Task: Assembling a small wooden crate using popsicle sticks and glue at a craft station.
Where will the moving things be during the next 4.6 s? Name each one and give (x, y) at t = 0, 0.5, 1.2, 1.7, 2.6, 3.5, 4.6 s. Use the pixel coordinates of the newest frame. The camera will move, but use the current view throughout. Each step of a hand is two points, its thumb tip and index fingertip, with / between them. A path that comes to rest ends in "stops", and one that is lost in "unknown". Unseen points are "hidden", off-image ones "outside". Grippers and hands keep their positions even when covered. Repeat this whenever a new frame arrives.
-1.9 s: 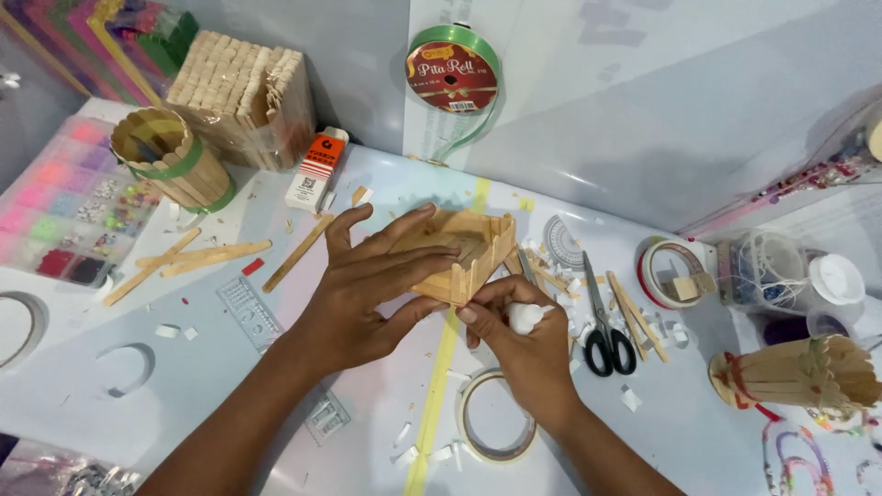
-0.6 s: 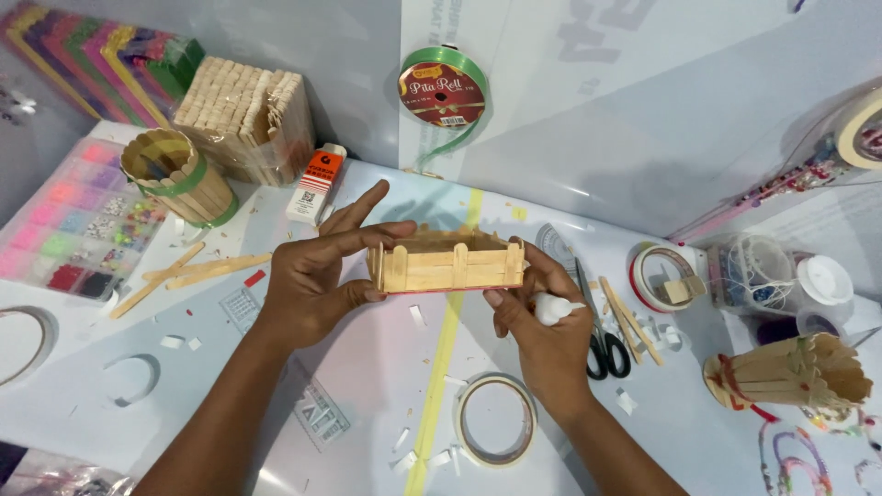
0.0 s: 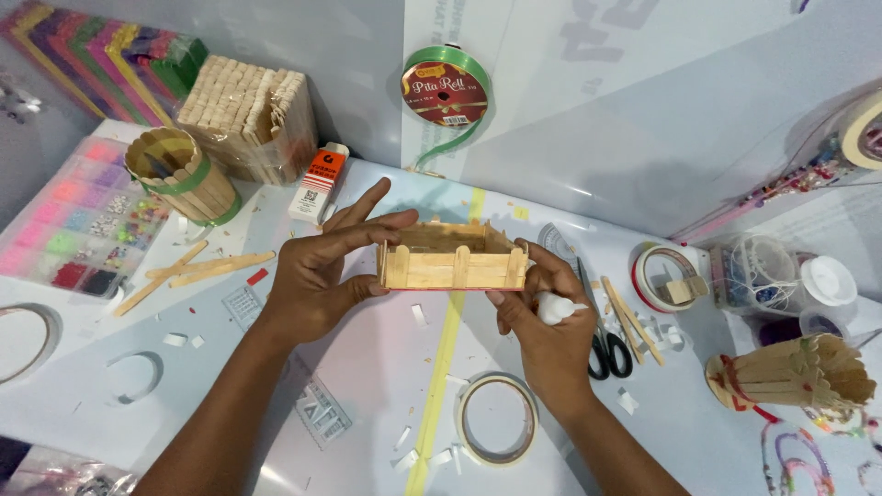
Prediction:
popsicle stick crate: (452, 258) (448, 248) (455, 244) (462, 254) (448, 286) (449, 310) (462, 293)
small white glue bottle: (555, 307) (558, 302) (559, 278) (567, 275) (549, 280) (546, 283) (561, 273)
left hand: (391, 284)/(396, 237) (397, 281)/(400, 241) (412, 281)/(445, 303) (418, 324)/(396, 223) (404, 283)/(419, 237) (395, 273)/(414, 235) (419, 302)/(424, 229)
right hand: (492, 292)/(522, 244) (498, 287)/(520, 247) (523, 258)/(530, 292) (526, 258)/(537, 289) (498, 267)/(503, 274) (496, 282)/(495, 276) (514, 265)/(515, 264)

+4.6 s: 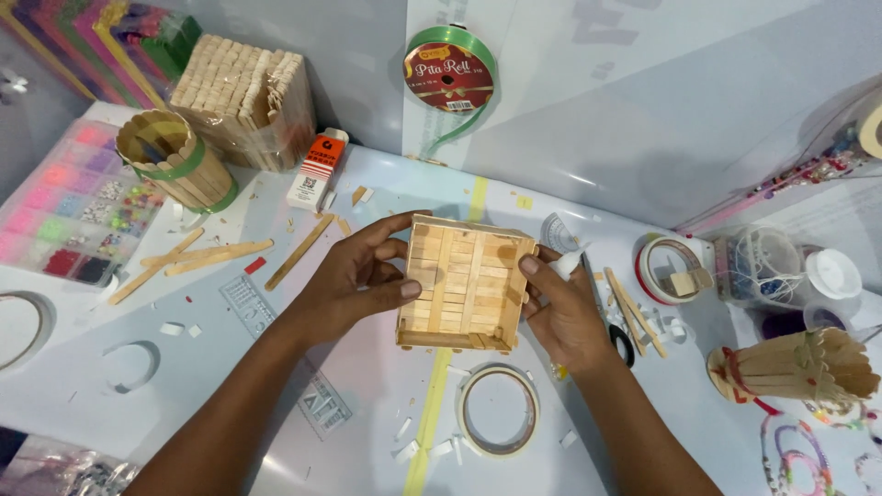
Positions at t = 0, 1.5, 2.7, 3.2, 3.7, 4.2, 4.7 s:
popsicle stick crate: (464, 284) (447, 325) (440, 294) (474, 245) (486, 220) (446, 221) (455, 267)
small white glue bottle: (566, 265) (538, 277) (541, 280) (578, 269) (584, 273) (563, 280) (556, 282)
left hand: (421, 293)/(426, 218) (421, 276)/(426, 255) (433, 296)/(432, 255) (396, 253)/(353, 174) (459, 294)/(453, 236) (385, 218)/(388, 189) (401, 228)/(406, 221)
right hand: (518, 256)/(519, 255) (493, 285)/(490, 281) (491, 302)/(491, 266) (530, 258)/(527, 237) (545, 250)/(547, 246) (518, 268)/(521, 236) (517, 279)/(509, 256)

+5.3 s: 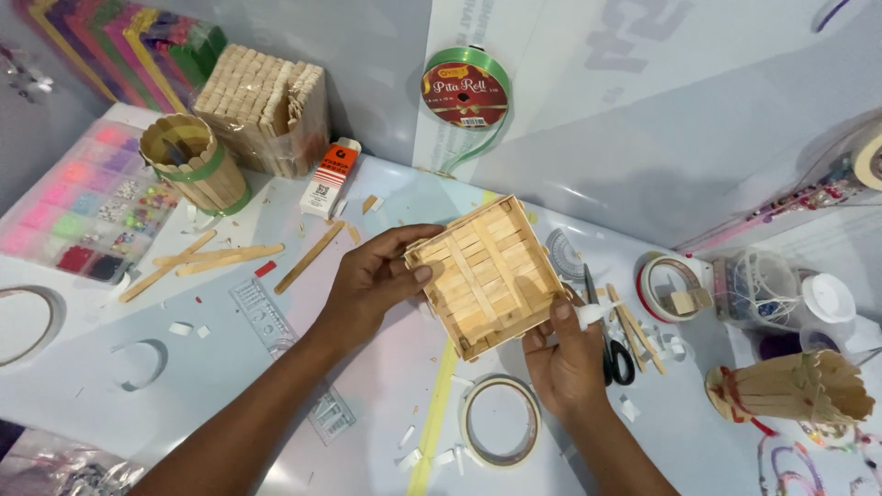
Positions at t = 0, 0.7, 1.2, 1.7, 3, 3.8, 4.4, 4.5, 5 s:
popsicle stick crate: (488, 277) (485, 284) (453, 317) (452, 321) (461, 325) (466, 326) (462, 313) (462, 310) (468, 301)
small white glue bottle: (590, 314) (591, 314) (556, 315) (553, 314) (563, 306) (566, 306) (589, 290) stops
left hand: (432, 272)/(441, 231) (423, 275)/(435, 221) (423, 265)/(438, 244) (430, 273)/(436, 256) (427, 262)/(437, 258) (431, 267)/(441, 260) (427, 262)/(434, 257) stops
right hand: (559, 301)/(557, 302) (560, 306)/(561, 312) (526, 313)/(519, 297) (516, 310)/(512, 299) (536, 299)/(519, 308) (539, 299)/(524, 311) (567, 273)/(537, 268) (567, 273)/(544, 266) (569, 283)/(563, 281)

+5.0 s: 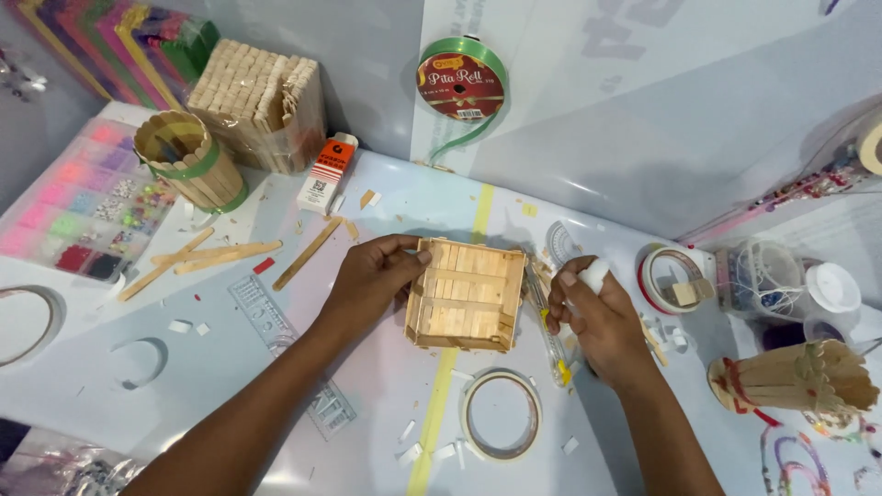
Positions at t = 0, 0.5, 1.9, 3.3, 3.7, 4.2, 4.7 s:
popsicle stick crate: (466, 295) (468, 294) (471, 309) (487, 299) stops
small white glue bottle: (593, 278) (605, 273) (606, 326) (595, 305) (588, 302) stops
left hand: (430, 257)/(432, 250) (422, 247)/(430, 230) (415, 247)/(420, 241) (424, 249)/(421, 257) stops
right hand: (567, 276)/(561, 274) (588, 275)/(577, 245) (584, 330)/(577, 289) (574, 310)/(569, 273) (570, 307)/(562, 273) stops

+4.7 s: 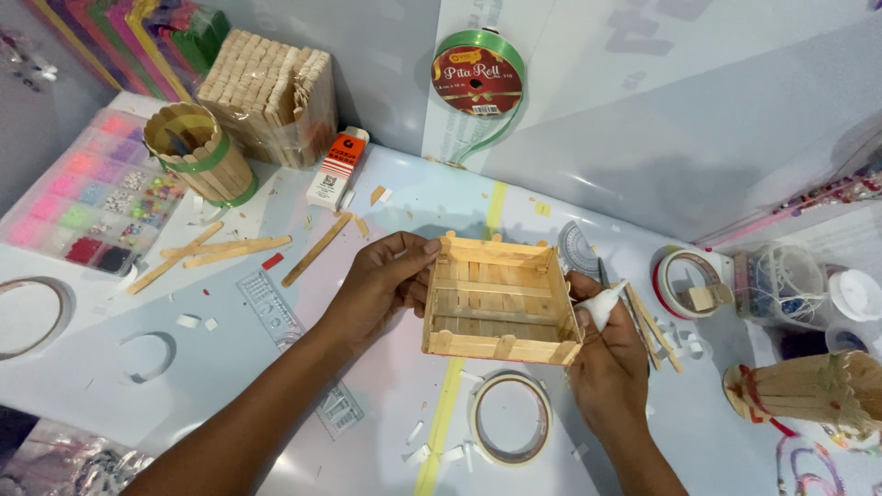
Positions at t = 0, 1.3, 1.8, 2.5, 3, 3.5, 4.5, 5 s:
popsicle stick crate: (500, 299) (468, 312) (478, 318) (394, 345) stops
small white glue bottle: (599, 306) (603, 292) (589, 296) (530, 300) (460, 275) (285, 163) (363, 198) (361, 198)
white conical glue cap: hidden hidden hidden (342, 289) (342, 289) (342, 289) (408, 141) (398, 148)
left hand: (437, 245)/(431, 259) (417, 254)/(429, 230) (438, 280)/(429, 252) (468, 300)/(468, 270) (461, 294)/(458, 281) (292, 176)/(296, 152) (361, 204)/(380, 186) (358, 201)/(379, 186)
right hand: (578, 311)/(572, 277) (593, 296)/(586, 266) (582, 303)/(574, 276) (523, 313)/(522, 295) (486, 259)/(471, 254) (366, 283)/(356, 275) (415, 146)/(406, 127) (405, 147)/(392, 137)

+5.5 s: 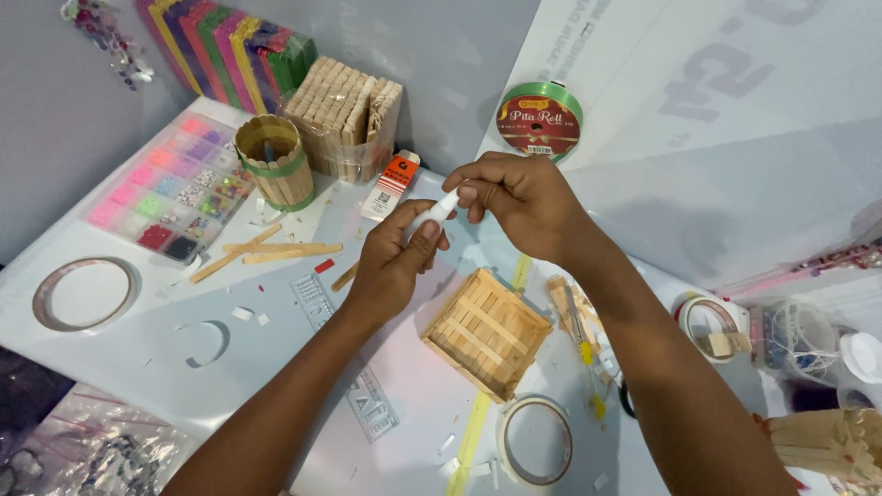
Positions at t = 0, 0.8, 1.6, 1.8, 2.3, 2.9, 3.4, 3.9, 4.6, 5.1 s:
popsicle stick crate: (488, 335) (488, 335) (488, 335) (488, 335) (488, 335) (488, 335) (556, 314) (626, 278) (533, 242) (544, 274)
small white glue bottle: (431, 218) (427, 215) (429, 173) (427, 162) (427, 159) (438, 156) stops
white conical glue cap: (449, 201) hidden hidden hidden hidden (445, 133) stops
yellow and clear utility knife: (579, 328) (579, 328) (579, 328) (579, 328) (579, 328) (579, 328) (579, 328) (579, 328) (604, 333) (654, 338)
left hand: (429, 219)/(450, 213) (429, 211)/(446, 215) (372, 190)/(380, 170) (377, 192)/(382, 172) (386, 191)/(387, 172) (470, 296)/(461, 271) (480, 276)/(477, 269) (520, 293)/(517, 248) (449, 240)/(432, 218) (466, 262)/(440, 231)
right hand: (466, 186)/(447, 187) (442, 190)/(426, 190) (447, 158)/(433, 143) (444, 147)/(433, 139) (445, 143)/(437, 145) (481, 220)/(478, 213) (520, 314)/(513, 299) (575, 305)/(576, 280) (579, 357)/(591, 354) (610, 347)/(626, 352)

